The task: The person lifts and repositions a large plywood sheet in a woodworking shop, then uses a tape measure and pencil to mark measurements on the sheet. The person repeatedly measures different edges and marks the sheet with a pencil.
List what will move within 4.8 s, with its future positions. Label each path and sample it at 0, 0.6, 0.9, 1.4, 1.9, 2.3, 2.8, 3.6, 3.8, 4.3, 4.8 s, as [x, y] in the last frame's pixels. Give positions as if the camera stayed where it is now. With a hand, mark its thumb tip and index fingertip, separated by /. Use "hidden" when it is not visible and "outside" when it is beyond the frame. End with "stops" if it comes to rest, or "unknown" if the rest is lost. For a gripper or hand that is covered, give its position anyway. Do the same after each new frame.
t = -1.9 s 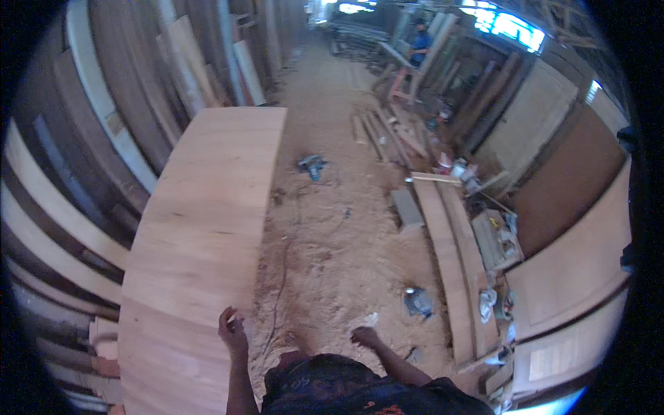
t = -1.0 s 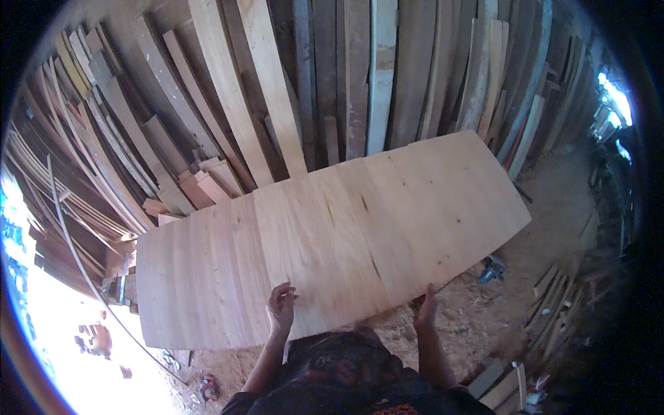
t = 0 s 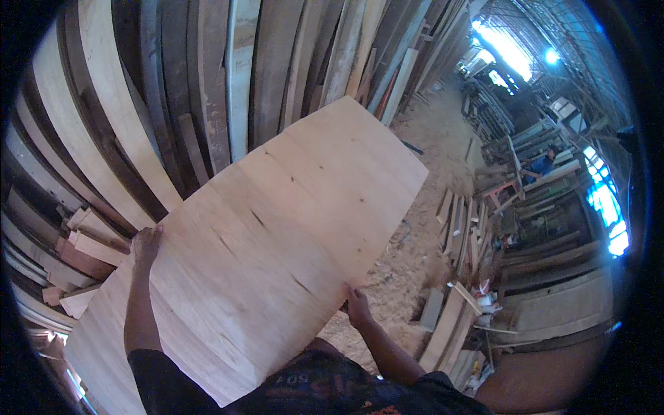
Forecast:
large pale plywood sheet with knots: [252, 261] [253, 266] [250, 262] [251, 259] [238, 269] [221, 267] [232, 268] [217, 223] [233, 247] [216, 262] outside
left hand: [160, 227]/[153, 236] [161, 235]/[149, 237] [163, 227]/[146, 231] [158, 224]/[141, 233] [142, 243]/[124, 257] [136, 274]/[115, 286] [136, 318]/[129, 326] [116, 372]/[113, 354] [130, 411]/[109, 387] unknown
right hand: [346, 284]/[338, 288] [346, 293]/[338, 295] [344, 290]/[329, 289] [338, 289]/[321, 287] [329, 289]/[312, 281] [312, 274]/[297, 269] [318, 264]/[302, 253] [341, 259]/[330, 247] [366, 266]/[355, 250] [418, 302]/[416, 280] outside

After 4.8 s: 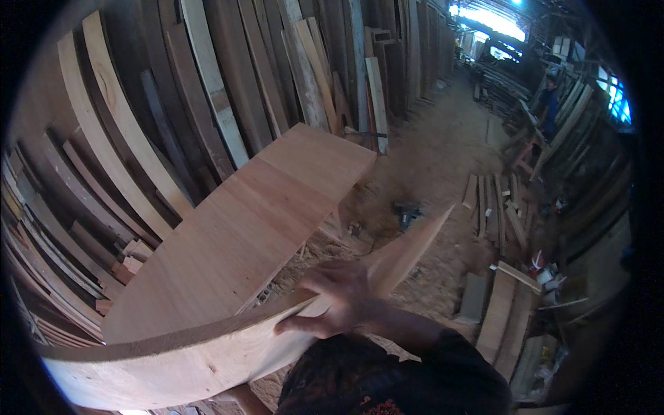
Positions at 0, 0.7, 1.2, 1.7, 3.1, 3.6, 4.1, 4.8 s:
large pale plywood sheet with knots: [244, 351] [305, 283] [212, 302] [221, 309] [268, 296] [261, 296] [251, 289] [247, 270]
right hand: [283, 329]/[308, 295] [224, 349]/[225, 318] [201, 281]/[211, 255] [194, 246]/[204, 227] [389, 260]/[391, 260] [362, 274]/[360, 275] [356, 256]/[354, 260] [347, 245]/[343, 250]

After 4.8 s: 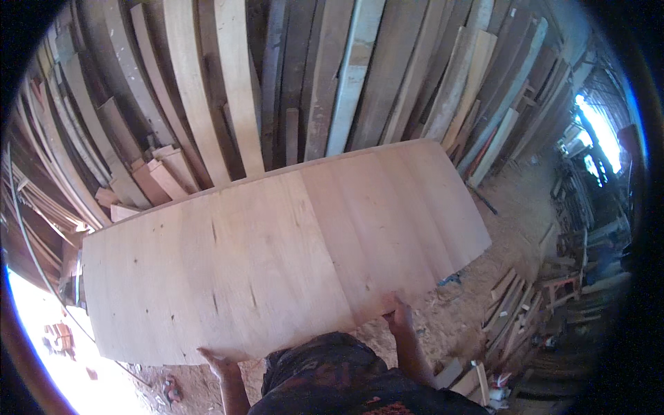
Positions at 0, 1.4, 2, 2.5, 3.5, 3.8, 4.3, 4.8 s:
large pale plywood sheet with knots: [280, 261] [277, 252] [263, 269] [273, 257] [246, 253] stops
left hand: [196, 350]/[207, 339] [207, 340]/[219, 333] [205, 349]/[209, 345] [201, 344]/[203, 338] [286, 413]/[287, 413] [275, 405]/[275, 406] [229, 399]/[233, 397] [250, 405]/[252, 405]
right hand: [394, 295]/[386, 295] [395, 287]/[388, 287] [397, 293]/[393, 294] [391, 288]/[388, 285] [381, 283]/[378, 284] [367, 319]/[367, 318] [294, 348]/[298, 344] [163, 320]/[178, 316]

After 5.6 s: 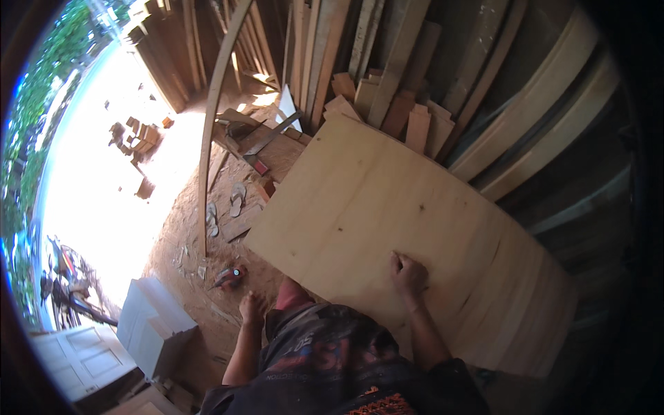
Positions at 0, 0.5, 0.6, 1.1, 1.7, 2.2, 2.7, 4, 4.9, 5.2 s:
orange and black tape measure: hidden hidden hidden [245, 137] [243, 136] [278, 222] [253, 142] [281, 292] [260, 326] [255, 322]
dark pencil: hidden hidden hidden [274, 133] [292, 172] [314, 220] [369, 261] [316, 269] [278, 299] [273, 291]
left hand: [252, 291]/[256, 291] [243, 190]/[248, 193] [246, 177]/[248, 177] [272, 152]/[275, 138] [266, 147]/[266, 137] [287, 226]/[289, 222] [257, 147]/[256, 130] [293, 294]/[284, 279] [267, 323]/[276, 314] [265, 323]/[259, 310]
right hand: [394, 254]/[399, 261] [391, 266]/[401, 273] [390, 267]/[401, 275] [393, 273]/[406, 279] [389, 270]/[403, 276] [302, 220]/[301, 225] [365, 258]/[357, 269] [309, 279]/[313, 282] [278, 320]/[281, 312] [279, 304]/[279, 296]

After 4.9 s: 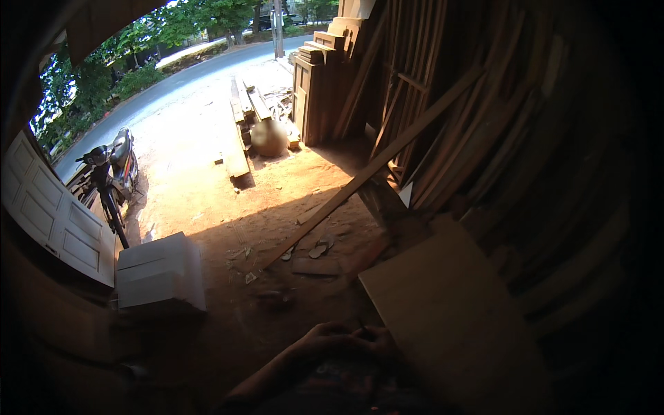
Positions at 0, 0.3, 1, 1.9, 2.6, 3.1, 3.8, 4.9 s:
orange and black tape measure: [337, 337] [328, 334] [309, 333] [312, 332] [314, 331] [318, 320] stops
dark pencil: [362, 326] [364, 317] [368, 296] [368, 295] hidden hidden [353, 283] [369, 283]
left hand: [351, 337]/[353, 336] [337, 339]/[334, 328] [315, 331]/[319, 326] [318, 328]/[322, 333] [323, 318]/[330, 322] [324, 319]/[323, 315] [320, 302]/[330, 303] [329, 332]/[331, 310]
right hand: [352, 341]/[353, 338] [358, 331]/[361, 325] [357, 309]/[355, 309] [357, 304]/[362, 299] [341, 311]/[343, 308] [349, 302]/[351, 306] [338, 298]/[339, 302] [355, 294]/[355, 300]

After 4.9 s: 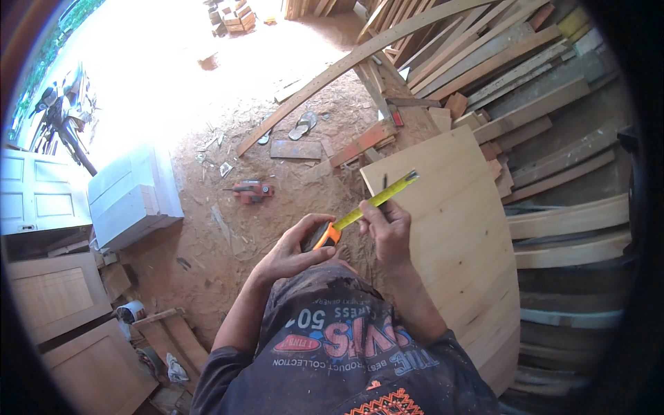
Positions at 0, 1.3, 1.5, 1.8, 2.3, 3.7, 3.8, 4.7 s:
orange and black tape measure: [326, 239] [286, 243] [281, 246] [274, 247] [279, 237] [336, 230] [336, 230] [319, 226]
dark pencil: [385, 189] hidden hidden hidden [423, 276] hidden hidden [445, 173]
left hand: [335, 254]/[333, 220] [295, 228]/[296, 233] [289, 232]/[291, 237] [279, 233]/[281, 238] [285, 226]/[286, 225] [327, 231]/[323, 234] [328, 231]/[324, 235] [329, 219]/[325, 227]

